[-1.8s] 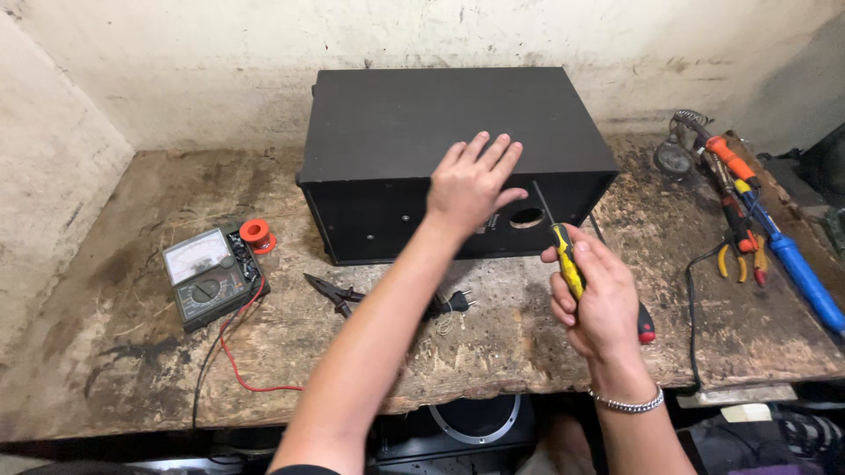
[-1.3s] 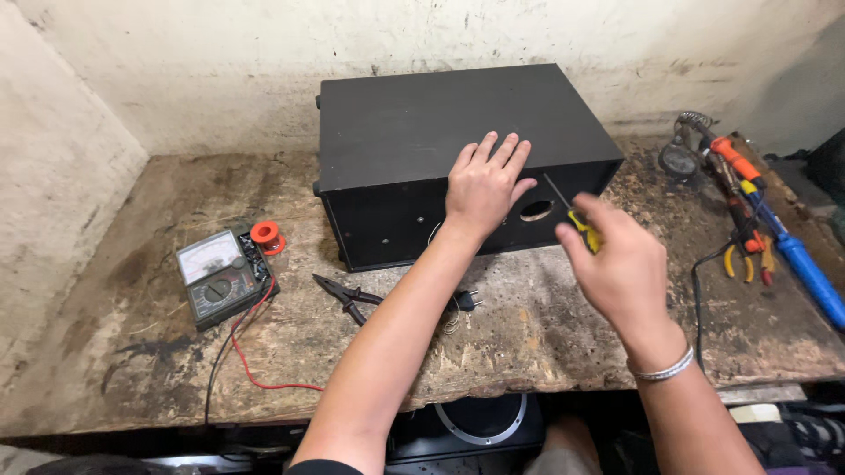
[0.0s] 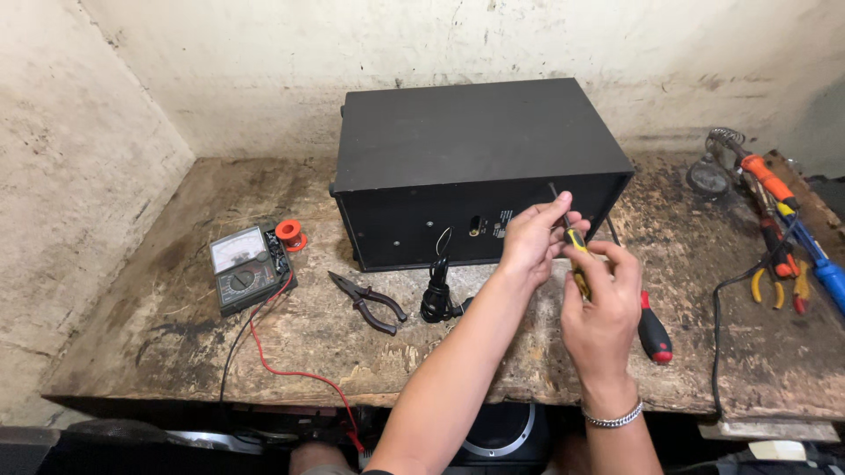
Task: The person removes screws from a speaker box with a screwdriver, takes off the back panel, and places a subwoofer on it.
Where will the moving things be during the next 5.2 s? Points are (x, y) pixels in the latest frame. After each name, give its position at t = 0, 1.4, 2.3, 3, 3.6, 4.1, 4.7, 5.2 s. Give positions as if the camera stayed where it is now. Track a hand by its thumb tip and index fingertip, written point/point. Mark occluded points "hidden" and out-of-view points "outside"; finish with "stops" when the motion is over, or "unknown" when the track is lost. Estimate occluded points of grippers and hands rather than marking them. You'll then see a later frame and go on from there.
yellow and black screwdriver: (574, 240) (544, 263) (551, 261) (547, 271) (582, 301) (595, 290) (595, 284) (611, 274)
small screw: (552, 186) hidden hidden hidden hidden (535, 193) (544, 187) (544, 187)
left hand: (568, 194)/(568, 205) (532, 192)/(540, 191) (533, 190)/(540, 196) (533, 198)/(541, 198) (538, 192)/(542, 199) (534, 197)/(550, 198) (590, 244)/(584, 238) (599, 234)/(608, 238)
right hand: (571, 270)/(567, 249) (534, 281)/(543, 268) (543, 271)/(558, 269) (549, 286)/(564, 274) (590, 312)/(601, 304) (593, 304)/(606, 286) (624, 278)/(599, 273) (645, 283)/(615, 289)

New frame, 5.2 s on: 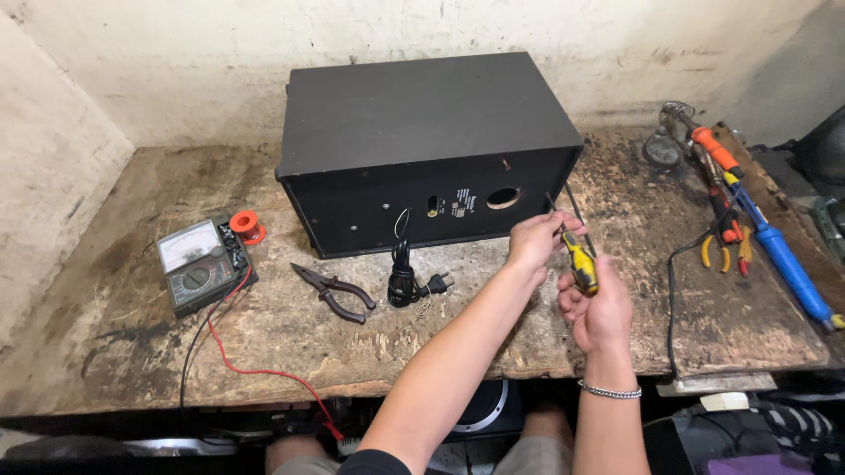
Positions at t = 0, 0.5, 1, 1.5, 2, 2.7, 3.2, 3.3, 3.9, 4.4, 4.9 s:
yellow and black screwdriver: (573, 249) (565, 246) (576, 249) (569, 253) (572, 251) (568, 298) (515, 302) stops
small screw: (506, 165) (506, 165) (506, 165) (506, 165) (506, 165) (506, 165) (506, 165) (506, 165) (516, 168) (526, 170) hidden
small screw: hidden (549, 194) (549, 194) (549, 194) (547, 195) (509, 216) hidden hidden hidden hidden hidden
left hand: (561, 210)/(570, 214) (558, 211)/(570, 215) (557, 210)/(572, 213) (558, 205)/(567, 208) (553, 197)/(559, 200) (508, 224)/(515, 230) (117, 288)/(114, 298) (128, 288)/(110, 293) (507, 162)/(508, 174) (529, 178)/(542, 182) (128, 287)/(126, 290)
right hand: (605, 256)/(577, 264) (576, 266)/(580, 257) (572, 272)/(587, 250) (567, 274)/(572, 254) (568, 261)/(583, 246) (572, 310)/(578, 296) (517, 312)/(525, 302) stops

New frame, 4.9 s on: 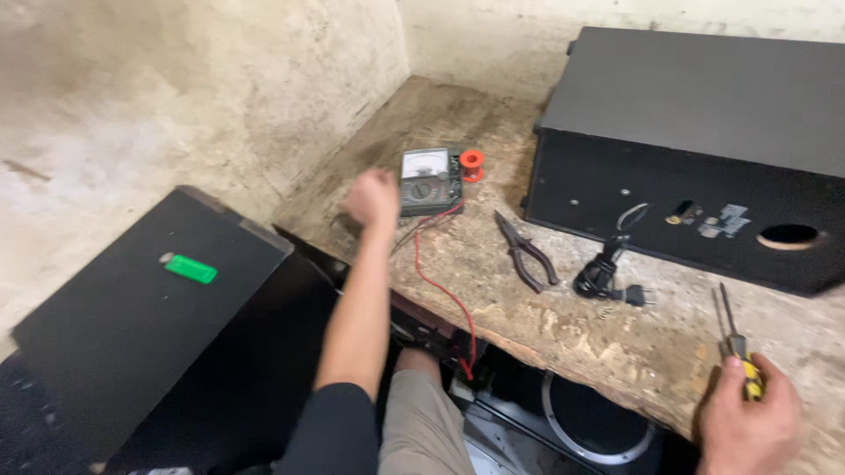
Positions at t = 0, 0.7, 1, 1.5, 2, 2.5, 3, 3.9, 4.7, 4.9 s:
yellow and black screwdriver: (738, 350) (740, 326) (741, 321) (724, 315) (729, 319) (708, 317) (712, 333) (730, 323) (744, 322) (745, 331)
left hand: (387, 174)/(385, 176) (730, 193)/(746, 114) (729, 185)/(729, 120) (736, 183)/(732, 123) (720, 241)/(730, 226) (729, 293)/(716, 295) (739, 293)/(723, 300) (740, 287)/(737, 297) (739, 278)/(751, 297) (762, 290)/(756, 307)
right hand: (739, 362)/(757, 355) (732, 337)/(756, 324) (732, 335)/(756, 320) (738, 309)/(714, 312) (781, 333)/(734, 312) (724, 328)/(746, 325) (702, 341)/(725, 319) (722, 342)/(748, 321) (748, 336)/(762, 333) (737, 345)/(762, 328)

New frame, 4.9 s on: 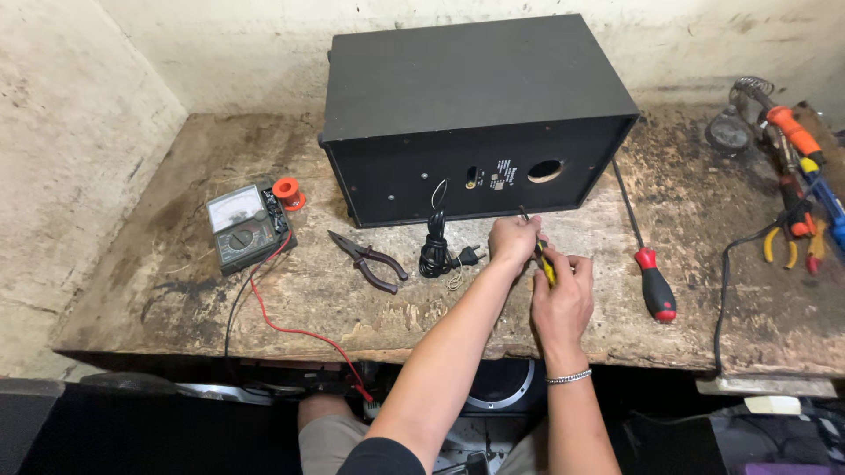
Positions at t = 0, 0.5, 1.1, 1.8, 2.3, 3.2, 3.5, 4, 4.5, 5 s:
yellow and black screwdriver: (543, 259) (536, 258) (539, 249) (546, 258) (543, 255) (550, 259) (543, 263) (549, 263) (542, 268) (571, 277)
left hand: (544, 221)/(545, 235) (539, 216)/(547, 226) (529, 216)/(540, 224) (545, 220)/(542, 233) (550, 224)/(548, 236) (535, 217)/(543, 220) (547, 223)/(546, 233) (528, 207)/(532, 218) (525, 209)/(530, 218) (519, 222)/(538, 230)
right hand: (539, 274)/(547, 254) (531, 270)/(548, 250) (547, 270)/(551, 262) (546, 283)/(553, 257) (539, 283)/(542, 266) (553, 272)/(584, 250) (536, 273)/(569, 253) (548, 277)/(556, 265) (542, 284)/(552, 266) (577, 291)/(595, 286)

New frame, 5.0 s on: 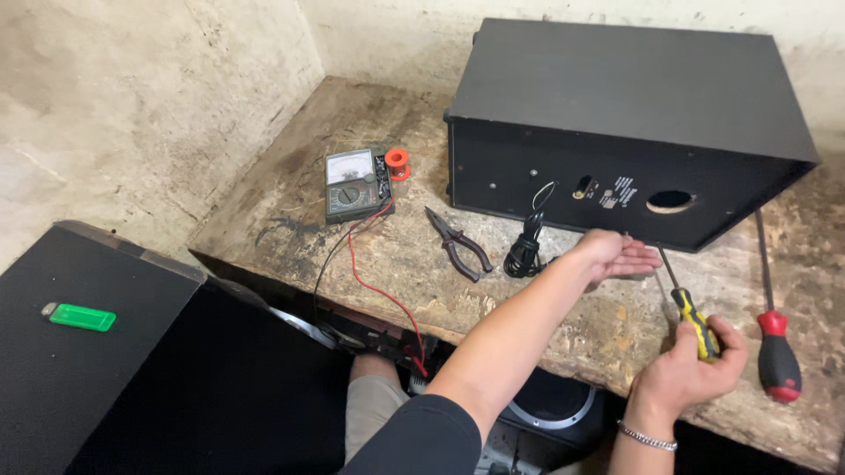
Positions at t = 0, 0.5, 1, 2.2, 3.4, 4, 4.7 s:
yellow and black screwdriver: (685, 306) (676, 301) (668, 292) (577, 277) (573, 221) stops
dark long-nose pliers: (454, 240) (454, 240) (454, 240) (434, 214) (404, 201) stops
bundled black power cord: (524, 252) (524, 252) (524, 252) (555, 248) (545, 235) stops
left hand: (629, 238)/(649, 251) (637, 240)/(642, 256) (356, 156)/(348, 160) (454, 247)/(446, 214) (563, 175)/(559, 168) (566, 171)/(559, 168) (566, 161)/(567, 173)
right hand: (688, 323)/(713, 323) (682, 316)/(701, 312) (676, 310)/(699, 304) (583, 295)/(591, 279) (569, 244)/(594, 226) (607, 245)/(583, 230) (564, 234)/(599, 205)

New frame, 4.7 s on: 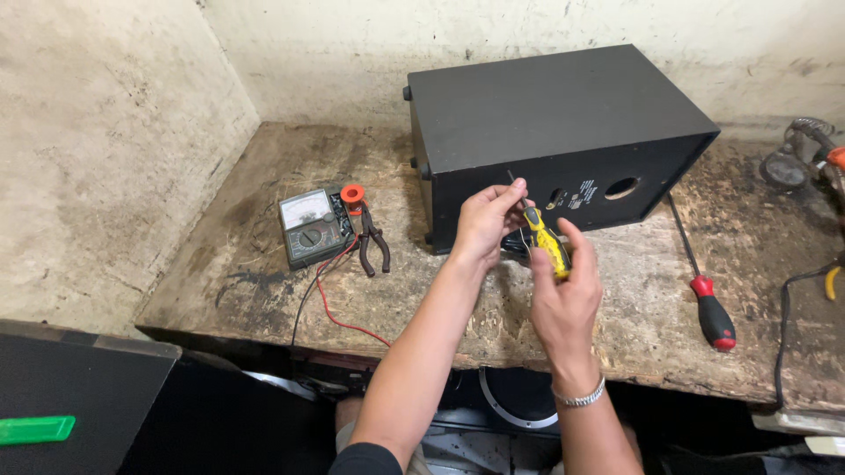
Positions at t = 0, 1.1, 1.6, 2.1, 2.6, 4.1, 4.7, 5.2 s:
yellow and black screwdriver: (539, 228) (546, 224) (552, 227) (555, 233) (544, 232) (530, 227) (517, 233) (507, 228)
left hand: (523, 180)/(525, 190) (538, 190)/(547, 199) (537, 191)/(544, 199) (539, 191)/(552, 195) (525, 194)/(538, 193) (507, 179)/(517, 187) (501, 182)/(505, 195) (499, 183)/(505, 195)
right hand: (543, 245)/(565, 214) (577, 252)/(585, 230) (580, 254)/(586, 232) (577, 261)/(574, 241) (554, 262)/(561, 235) (549, 253)/(498, 264) (528, 268)/(548, 228) (501, 271)/(501, 236)

